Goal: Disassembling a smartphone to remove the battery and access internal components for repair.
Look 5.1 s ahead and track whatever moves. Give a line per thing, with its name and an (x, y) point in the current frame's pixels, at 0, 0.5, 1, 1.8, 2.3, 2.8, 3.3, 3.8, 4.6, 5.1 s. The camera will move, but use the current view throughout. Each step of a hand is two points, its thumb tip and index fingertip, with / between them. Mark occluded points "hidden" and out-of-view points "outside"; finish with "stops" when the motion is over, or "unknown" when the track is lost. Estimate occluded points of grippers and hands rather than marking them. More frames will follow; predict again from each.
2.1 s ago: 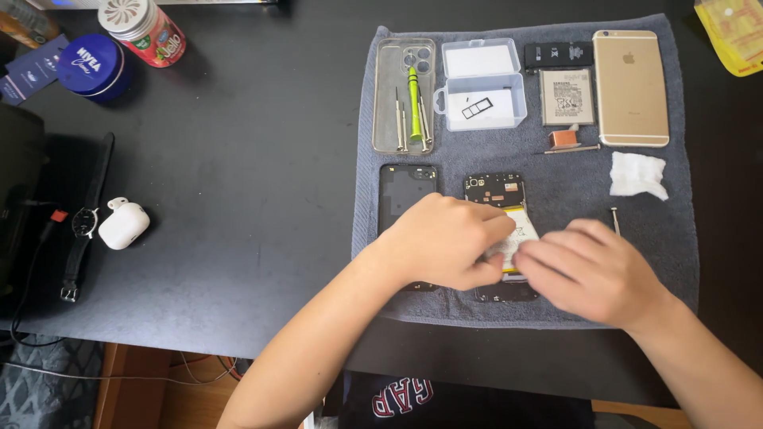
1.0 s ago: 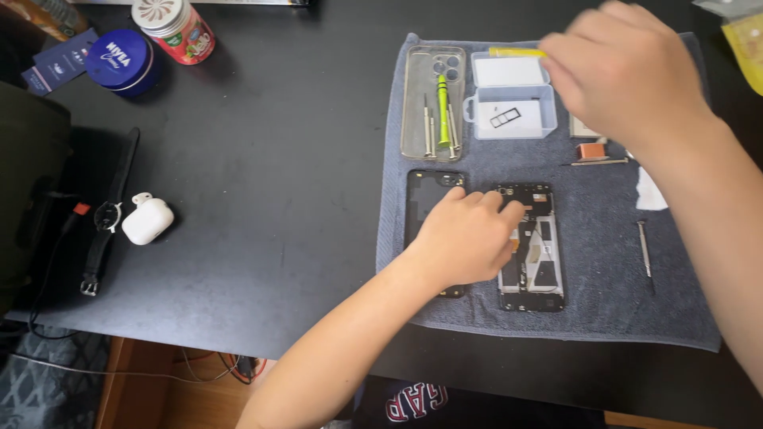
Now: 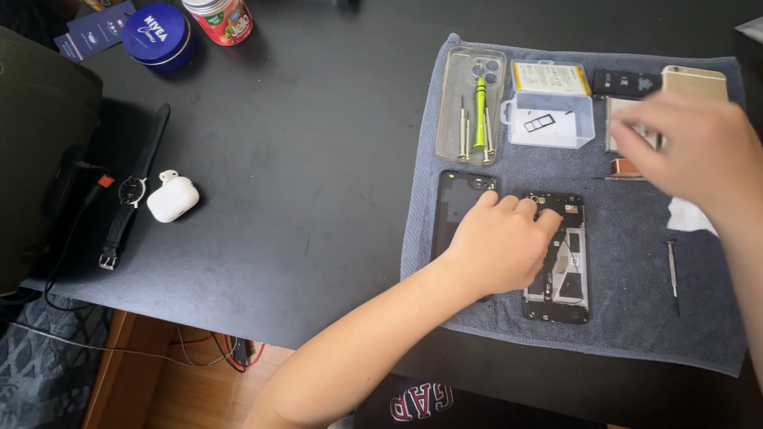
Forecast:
thin silver precision screwdriver: (674, 275) (674, 275) (674, 275) (681, 274) (676, 253) (649, 175) (640, 178) (640, 178) (638, 183) (633, 185)
left hand: (534, 248)/(534, 231) (522, 225)/(529, 205) (439, 191)/(431, 189) (546, 232)/(551, 197) (541, 231)/(549, 203) (542, 228)/(550, 196) (541, 224)/(544, 204) stops
right hand: (620, 123)/(617, 128) (671, 217)/(668, 205) (649, 247)/(637, 221) (668, 266)/(655, 234) (656, 249)/(656, 223) (637, 167)/(662, 151) (634, 180)/(655, 166) (629, 183)/(650, 167) (619, 188)/(640, 176) (614, 190)/(645, 180)

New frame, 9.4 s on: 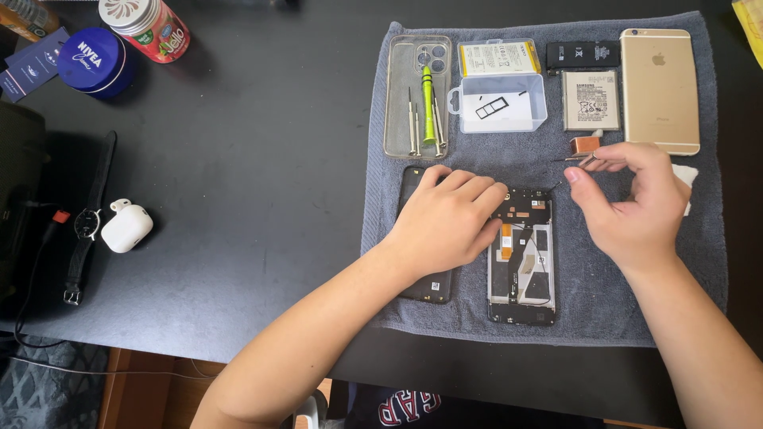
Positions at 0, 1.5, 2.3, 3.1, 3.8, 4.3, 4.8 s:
right hand: (573, 166)/(601, 153) (574, 167)/(602, 156) (577, 167)/(605, 153) (577, 169)/(581, 171) (577, 165)/(601, 160) stops

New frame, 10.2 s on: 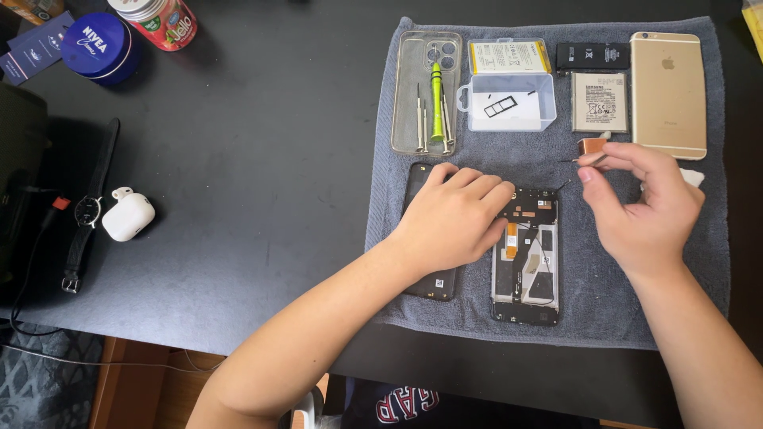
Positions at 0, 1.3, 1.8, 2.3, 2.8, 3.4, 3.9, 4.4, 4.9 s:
thin silver precision screwdriver: (583, 168) (625, 154) (641, 149) stops
left hand: (503, 218)/(503, 194) (548, 183)/(579, 163) (561, 183)/(583, 163) (573, 179)/(581, 183) (571, 179)/(577, 189) (564, 189)/(572, 192) (562, 187)/(570, 189) (558, 187)/(570, 182) (559, 188)/(565, 190)
right hand: (588, 162)/(610, 150) (626, 153)/(668, 134) (646, 147)/(693, 130) (648, 146)/(702, 128) stops

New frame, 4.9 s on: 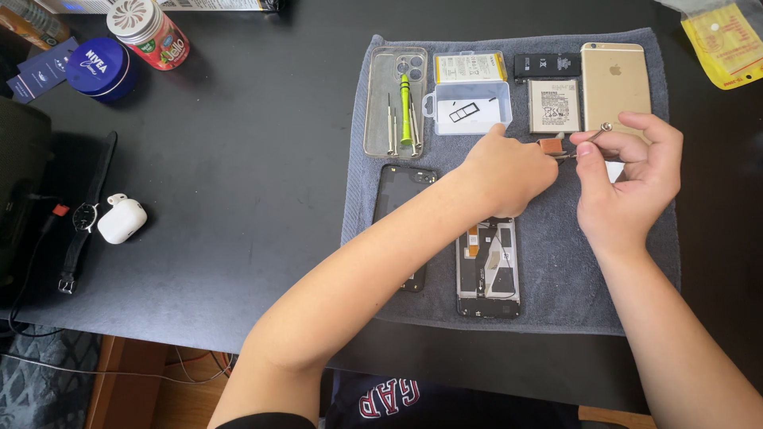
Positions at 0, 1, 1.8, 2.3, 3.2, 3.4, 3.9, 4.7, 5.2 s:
thin silver precision screwdriver: (583, 143) (579, 146) (531, 179) (526, 190) stops
left hand: (520, 185)/(527, 188) (468, 104)/(489, 83) (472, 226)/(468, 179) (471, 215)/(461, 184) stops
right hand: (586, 143)/(624, 123) (582, 143)/(619, 125) (537, 175)/(542, 159) (534, 180)/(545, 174) (530, 180)/(544, 175) (531, 180)/(543, 174) (523, 183)/(539, 179) (522, 189)/(537, 185) (532, 183)/(540, 181)

